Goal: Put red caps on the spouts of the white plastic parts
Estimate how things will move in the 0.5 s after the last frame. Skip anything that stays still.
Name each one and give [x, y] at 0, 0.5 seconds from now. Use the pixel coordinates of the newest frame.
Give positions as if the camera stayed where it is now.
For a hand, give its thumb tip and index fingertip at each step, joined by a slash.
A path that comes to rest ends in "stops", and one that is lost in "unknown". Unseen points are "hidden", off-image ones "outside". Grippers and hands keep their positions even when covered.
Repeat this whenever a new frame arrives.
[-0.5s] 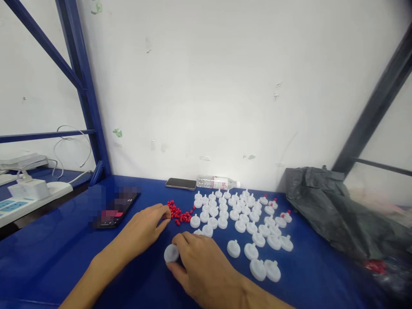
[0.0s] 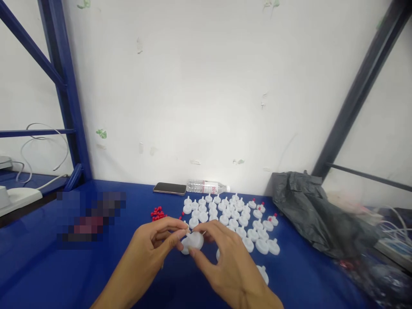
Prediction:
right hand: [191, 252]/[190, 237] [191, 246]/[187, 226]

